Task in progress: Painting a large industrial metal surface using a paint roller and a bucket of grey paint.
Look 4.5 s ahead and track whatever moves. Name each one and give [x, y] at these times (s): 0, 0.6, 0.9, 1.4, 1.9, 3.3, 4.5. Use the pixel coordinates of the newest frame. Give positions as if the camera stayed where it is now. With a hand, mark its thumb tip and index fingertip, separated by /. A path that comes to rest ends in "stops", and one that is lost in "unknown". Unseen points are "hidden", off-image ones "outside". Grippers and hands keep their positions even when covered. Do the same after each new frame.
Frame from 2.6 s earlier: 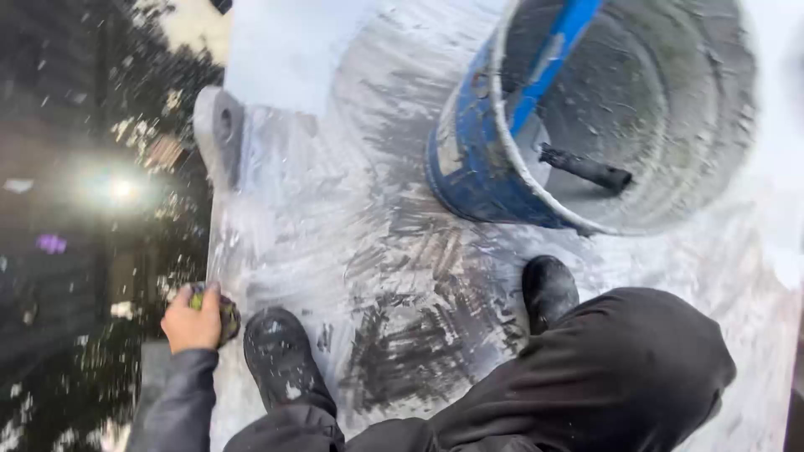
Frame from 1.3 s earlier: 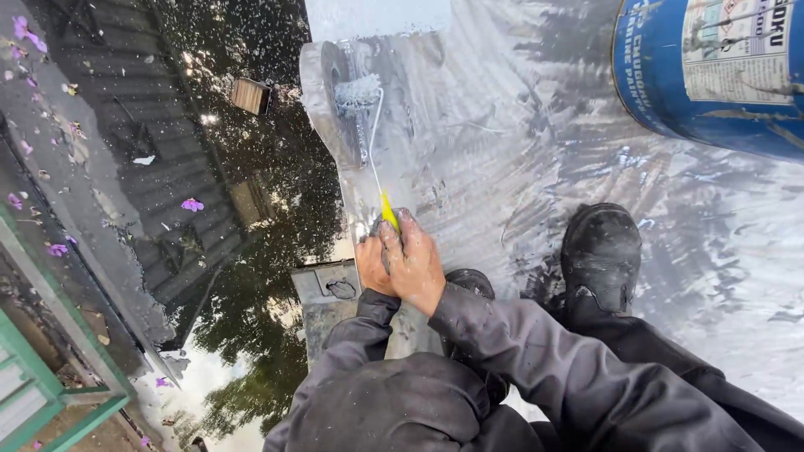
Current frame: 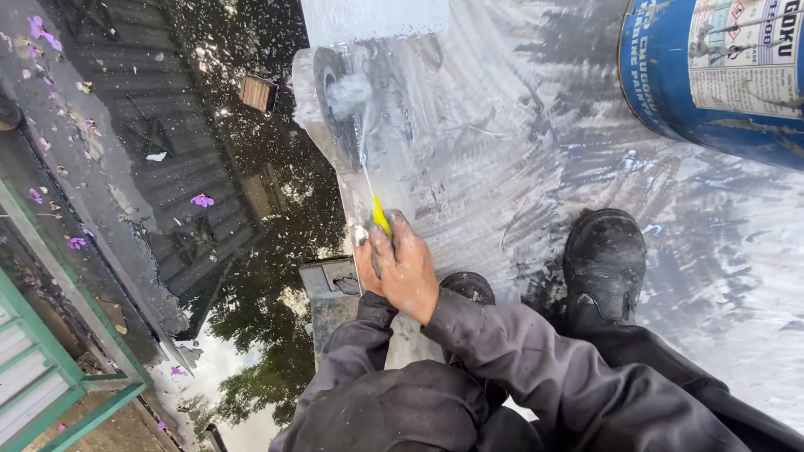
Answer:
small paint roller with yellow handle: [366, 169] [380, 158] [429, 125] [405, 136] [405, 117] [409, 147] [389, 207]
crumpled green and purple rag: hidden hidden [406, 265] [407, 265] [406, 264] [381, 309] [366, 353]
left hand: [400, 248]/[392, 234] [408, 252]/[399, 241] [415, 259]/[399, 246] [417, 259]/[399, 246] [415, 257]/[400, 246] [379, 297]/[370, 298] [334, 337]/[341, 329]
right hand: [375, 223]/[378, 216] [396, 225]/[393, 204] [431, 175]/[416, 171] [405, 188]/[408, 189] [405, 167]/[410, 173] [404, 188]/[405, 195] [462, 260]/[443, 226]

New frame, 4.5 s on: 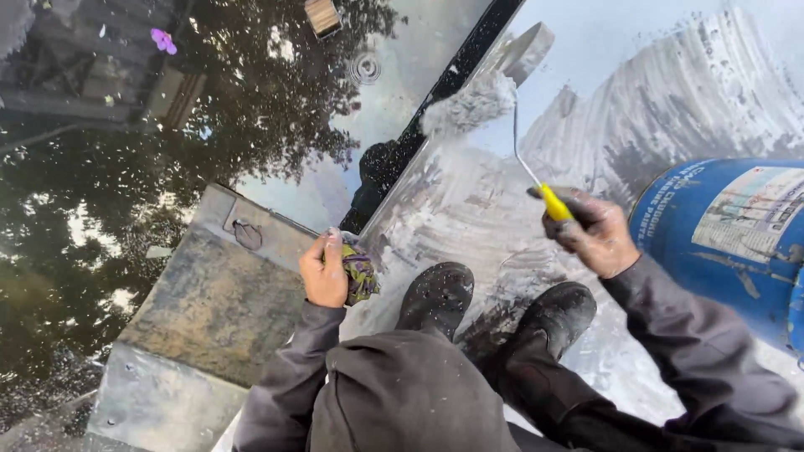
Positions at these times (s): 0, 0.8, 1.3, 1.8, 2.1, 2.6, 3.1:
small paint roller with yellow handle: [520, 158] [482, 182] [488, 182] [500, 198] [486, 202] [433, 181] [582, 119]
crumpled green and purple rag: [357, 272] [392, 266] [395, 265] [394, 266] [393, 260] [392, 254] [444, 137]
left hand: [339, 239]/[344, 238] [402, 260]/[395, 247] [403, 259]/[396, 247] [404, 259]/[396, 247] [404, 255]/[396, 242] [402, 250]/[397, 244] [452, 142]/[442, 135]
right hand: [562, 224]/[538, 200] [522, 214]/[502, 193] [527, 215]/[506, 194] [534, 226]/[520, 207] [519, 229]/[503, 205] [471, 232]/[463, 202] [580, 189]/[592, 157]

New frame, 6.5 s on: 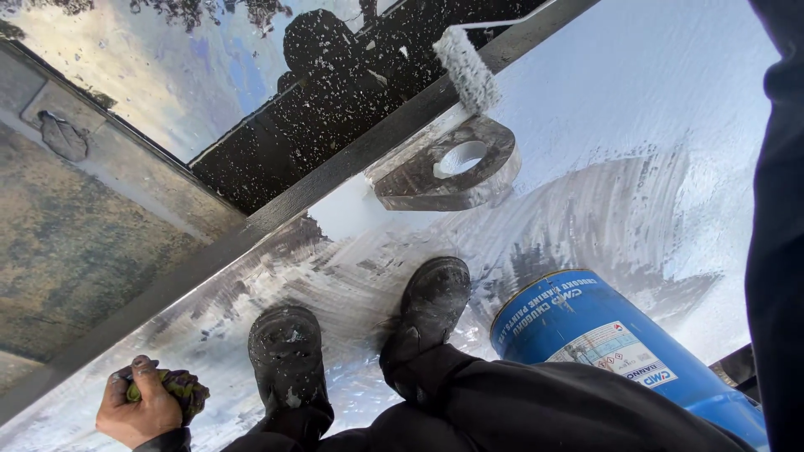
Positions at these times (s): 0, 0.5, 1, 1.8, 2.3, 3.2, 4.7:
small paint roller with yellow handle: hidden [462, 83] [460, 61] [465, 71] [600, 49] [512, 94] [532, 95]
crumpled green and purple rag: [173, 392] [173, 399] [169, 399] [163, 399] [160, 397] [151, 408] [137, 398]
left hand: [142, 362]/[148, 371] [139, 373]/[154, 379] [137, 382]/[150, 379] [131, 387]/[143, 384] [130, 386]/[143, 388] [121, 401]/[133, 398] [98, 389]/[110, 386]

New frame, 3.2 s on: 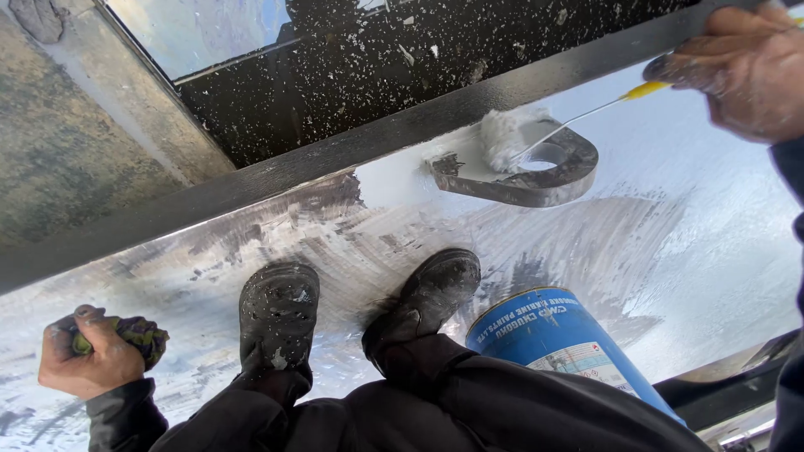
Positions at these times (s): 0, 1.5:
crumpled green and purple rag: [126, 340] [110, 327]
left hand: [96, 326]/[105, 326] [70, 309]/[82, 308]
right hand: [688, 74]/[656, 68] [704, 86]/[678, 83]

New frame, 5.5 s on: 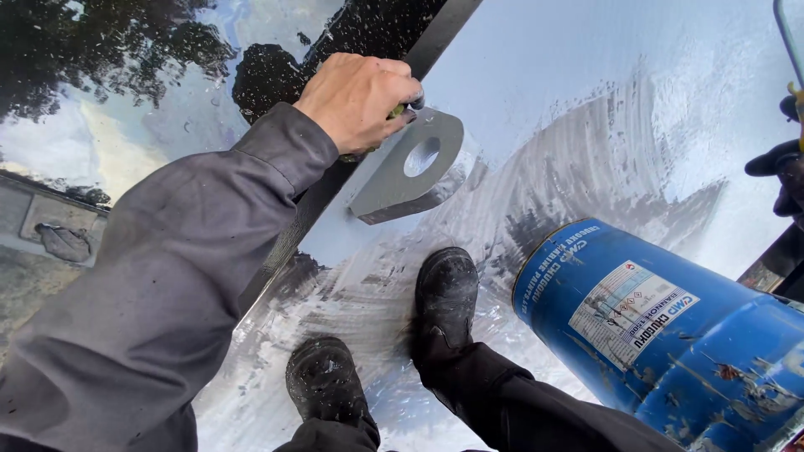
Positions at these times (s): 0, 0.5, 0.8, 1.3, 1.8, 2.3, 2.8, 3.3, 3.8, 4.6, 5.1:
small paint roller with yellow handle: hidden hidden hidden [399, 201] [368, 228] [420, 308] [353, 254] [334, 262] [336, 284] [450, 205] [510, 180]
crumpled green and purple rag: [397, 112] [416, 120] [338, 101] [101, 344] [119, 412] [141, 413] [144, 408] [143, 409] [145, 403] [139, 408] [137, 398]
left hand: [409, 119]/[407, 98] [418, 123]/[411, 106] [357, 94]/[344, 86] [47, 327]/[70, 327] [60, 407]/[73, 402] [69, 413]/[100, 406] [142, 414]/[123, 411] [126, 421]/[127, 419] [132, 416]/[126, 418] [127, 423]/[118, 422] [120, 407]/[106, 408]

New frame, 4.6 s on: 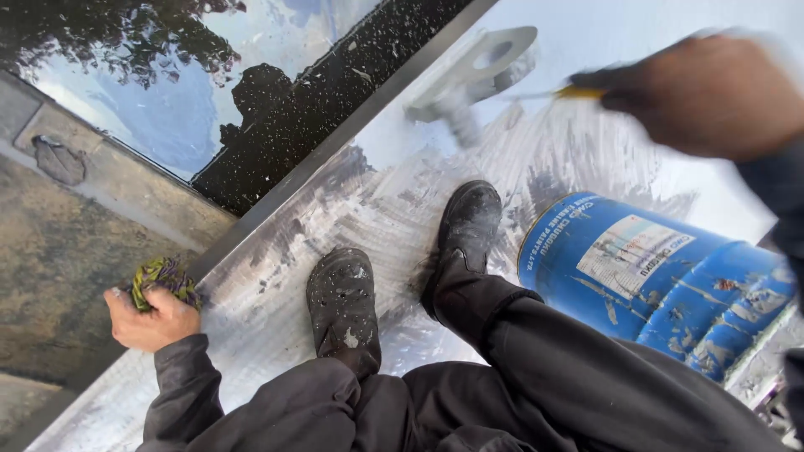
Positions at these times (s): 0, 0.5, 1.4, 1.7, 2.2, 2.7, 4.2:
small paint roller with yellow handle: [515, 97] [581, 56] [605, 13] outside outside [538, 50] [585, 3]
crumpled green and purple rag: [163, 282] [159, 279] [147, 287] [147, 264] [188, 223] [184, 225] [207, 218]
left hand: [151, 292]/[139, 293] [145, 278]/[125, 283] [130, 285]/[113, 286] [128, 248]/[98, 255] [174, 206]/[146, 212] [169, 211]/[130, 216] [191, 206]/[172, 210]
right hand: [612, 111]/[600, 96] [659, 64]/[638, 43] [646, 41]/[632, 29] [691, 22]/[670, 10] outside [581, 96]/[562, 79] [639, 61]/[626, 24]

